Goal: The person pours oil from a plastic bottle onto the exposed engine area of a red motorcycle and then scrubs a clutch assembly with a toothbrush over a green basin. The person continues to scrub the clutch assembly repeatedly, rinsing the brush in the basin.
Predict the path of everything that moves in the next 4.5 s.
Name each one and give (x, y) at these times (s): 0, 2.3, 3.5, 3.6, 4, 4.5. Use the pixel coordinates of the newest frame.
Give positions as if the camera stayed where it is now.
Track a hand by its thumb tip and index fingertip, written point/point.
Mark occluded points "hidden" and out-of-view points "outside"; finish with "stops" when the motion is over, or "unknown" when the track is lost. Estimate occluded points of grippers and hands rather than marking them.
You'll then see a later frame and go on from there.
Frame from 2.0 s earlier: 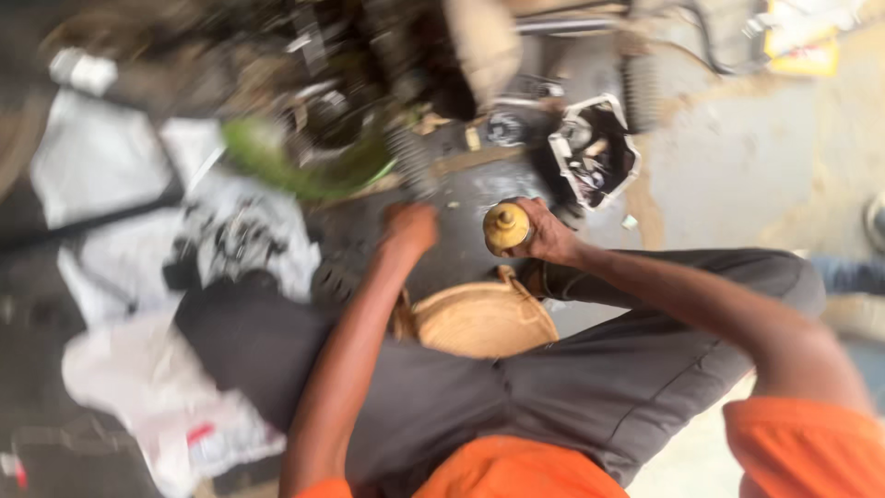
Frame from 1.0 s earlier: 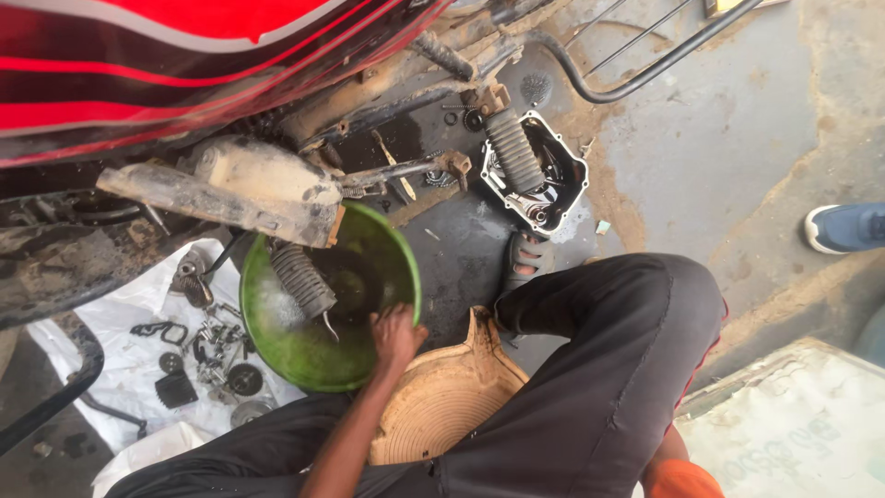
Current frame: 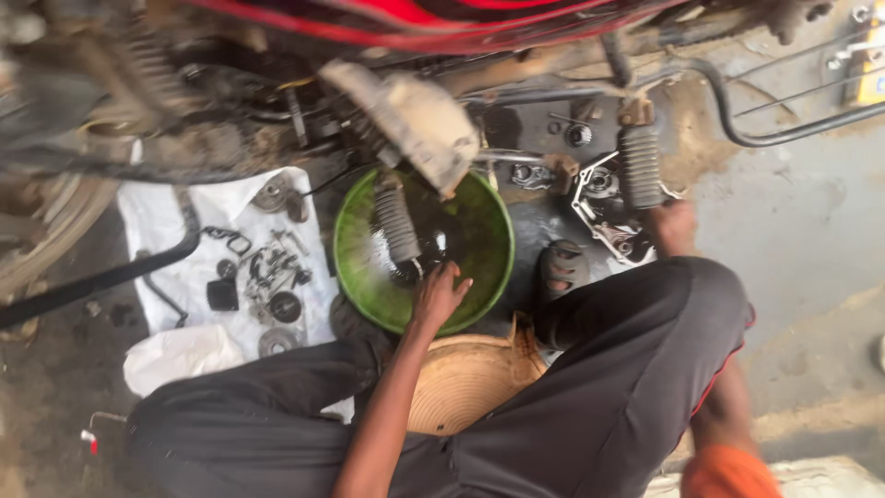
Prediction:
round metal clutch assembly: hidden (401, 289) (443, 259) (452, 255) (454, 253) (446, 252)
grimy toothbrush: (418, 267) hidden (467, 263) (453, 273) (447, 316) (439, 320)
left hand: (470, 278)/(454, 271) (354, 299)/(377, 277) (397, 244)/(420, 227) (406, 238)/(432, 222) (408, 237)/(433, 222) (401, 238)/(422, 223)
right hand: (629, 187)/(641, 190) (412, 238)/(408, 230) (517, 281)/(505, 244) (503, 291)/(480, 242) (498, 332)/(463, 284) (481, 326)/(451, 280)

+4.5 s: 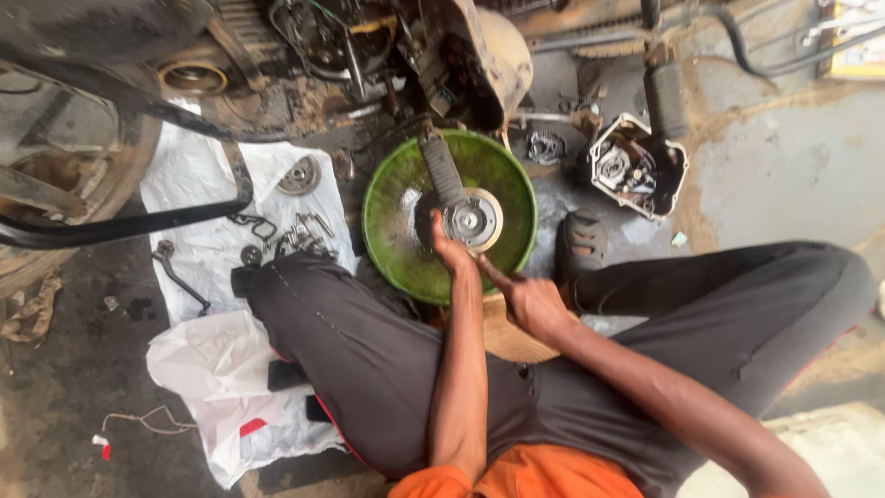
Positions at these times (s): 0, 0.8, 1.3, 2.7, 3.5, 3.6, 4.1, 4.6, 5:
round metal clutch assembly: (472, 220) (468, 216) (470, 223) (473, 227) (468, 219) (461, 220) (451, 221) (458, 226) (448, 225)
grimy toothbrush: (484, 263) (500, 238) (491, 233) (479, 243) (478, 257) (484, 253) (499, 246) (457, 247) (482, 244)
left hand: (429, 207)/(447, 194) (435, 206)/(441, 198) (455, 201)/(460, 198) (434, 209)/(448, 208) (428, 198)/(445, 196) (425, 200)/(441, 196) (412, 212)/(426, 208) (419, 217)/(432, 216) (412, 214)/(425, 210)
right hand: (511, 287)/(480, 242) (521, 270)/(498, 226) (521, 262)/(523, 253) (501, 266)/(484, 233) (506, 283)/(486, 255) (527, 284)/(501, 252) (519, 283)/(495, 245) (487, 277)/(469, 239) (510, 283)/(494, 236)

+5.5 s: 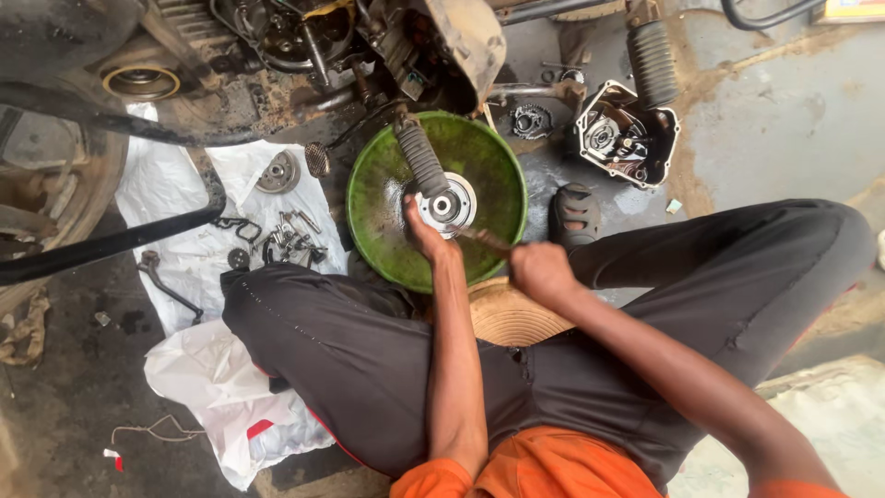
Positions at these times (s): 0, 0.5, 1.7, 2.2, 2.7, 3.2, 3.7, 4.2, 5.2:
round metal clutch assembly: (444, 205) (435, 210) (474, 210) (442, 213) (388, 241) (367, 254) hidden hidden (408, 222)
small pale green abrasive piece: (673, 206) (673, 206) (673, 206) (673, 206) (673, 206) (673, 206) (680, 193) (686, 180) hidden
left hand: (403, 195)/(417, 187) (393, 209)/(409, 200) (419, 224)/(443, 221) (402, 227)/(416, 214) (374, 234)/(392, 217) (350, 258)/(368, 239) (509, 231)/(527, 223) (520, 230)/(538, 225) (380, 235)/(392, 223)
right hand: (514, 265)/(494, 235) (498, 243)/(479, 209) (565, 183)/(556, 151) (664, 147)/(667, 102) (800, 260)/(810, 261) (714, 221)/(720, 213) (675, 198)/(680, 196) (683, 175)/(681, 165) (456, 220)/(448, 207)

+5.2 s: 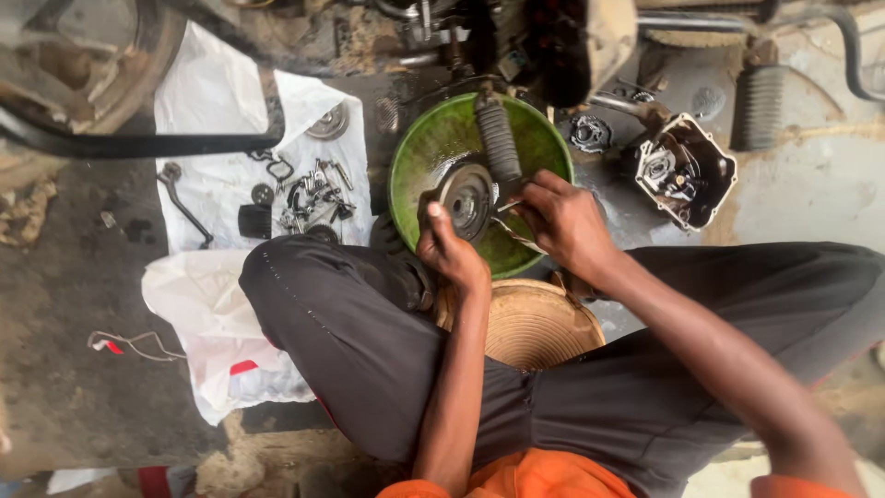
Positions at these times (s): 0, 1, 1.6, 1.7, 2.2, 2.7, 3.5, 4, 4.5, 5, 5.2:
round metal clutch assembly: (463, 201) (488, 198) (494, 204) (493, 205) (490, 201) (488, 195) (520, 208) (521, 207) (512, 197) (489, 193) (482, 202)
small pale green abrasive piece: hidden hidden (493, 222) (497, 223) (490, 208) (518, 197) hidden hidden hidden hidden (509, 189)
left hand: (432, 206)/(445, 198) (474, 209)/(483, 190) (457, 218)/(477, 198) (458, 218)/(480, 199) (448, 215)/(464, 185) (440, 189)/(459, 178) (472, 179)/(494, 172) (481, 181)/(496, 176) (489, 178)/(501, 190) (468, 199)/(474, 174) (463, 218)/(467, 182)
right hand: (521, 211)/(517, 196) (520, 233)/(501, 200) (497, 231)/(494, 212) (503, 232)/(498, 211) (494, 210)/(489, 204) (517, 204)/(518, 194) (555, 199)/(513, 186) (545, 186)/(557, 191) (544, 199)/(533, 166) (516, 204)/(525, 196) (512, 197)/(524, 188)

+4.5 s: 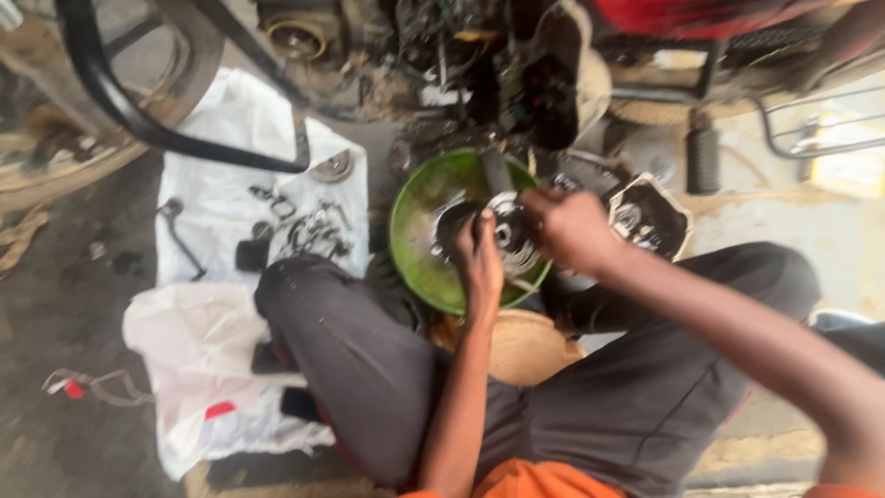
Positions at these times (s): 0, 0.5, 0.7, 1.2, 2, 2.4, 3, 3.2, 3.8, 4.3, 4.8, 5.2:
round metal clutch assembly: (506, 232) (491, 222) (487, 227) (487, 240) (474, 244) (475, 232) (486, 229) stops
small pale green abrasive piece: hidden hidden (508, 218) (501, 246) (476, 255) (517, 224) (505, 222) (506, 222) (513, 220) (501, 228) (505, 226) (509, 223)
left hand: (486, 215)/(495, 227) (474, 226)/(477, 207) (472, 239)/(473, 211) (468, 271)/(474, 227) (420, 270)/(442, 231) (423, 244)/(446, 220) (467, 240)/(465, 224) (469, 237)/(465, 223) stops
right hand: (535, 232)/(526, 204) (512, 235)/(520, 229) (510, 227)/(520, 219) (497, 252)/(505, 249) (489, 256)/(482, 249) (520, 233)/(524, 224) (512, 233)/(514, 219) (511, 233)/(512, 216) (517, 229)/(517, 217) (505, 237)/(505, 222) (516, 229)/(507, 211) (523, 235)/(514, 217)

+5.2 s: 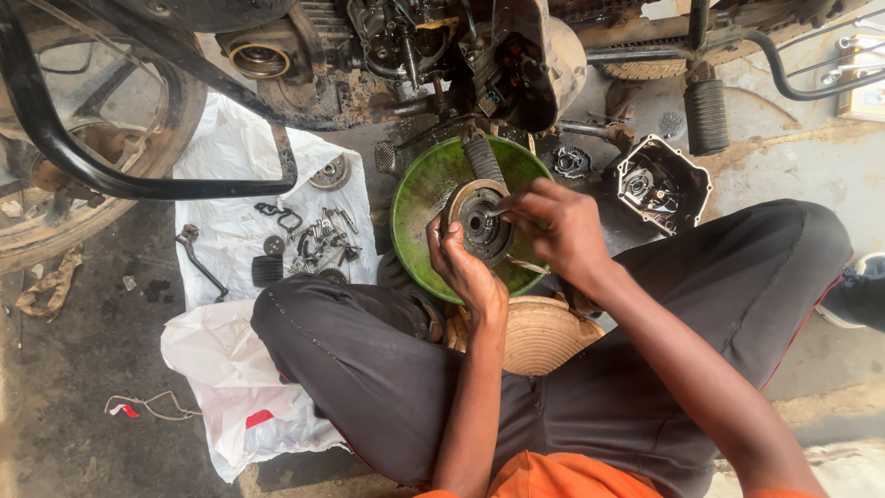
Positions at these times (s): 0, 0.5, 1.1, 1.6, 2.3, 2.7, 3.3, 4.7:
small pale green abrasive piece: (498, 212) (494, 213) (506, 217) (495, 213) (497, 215) (497, 220) (498, 223) (472, 244)
left hand: (454, 228)/(455, 214) (457, 228)/(459, 213) (455, 229)/(458, 212) (455, 231)/(454, 211) (458, 235)/(458, 213) (466, 238)/(463, 213) (466, 245)/(465, 217) (455, 256)/(454, 225)
right hand: (514, 221)/(502, 205) (499, 221)/(502, 202) (513, 220)/(512, 207) (505, 220)/(505, 203) (504, 225)/(506, 206) (505, 228)/(506, 209) (505, 233)/(509, 212) (482, 245)/(481, 235)

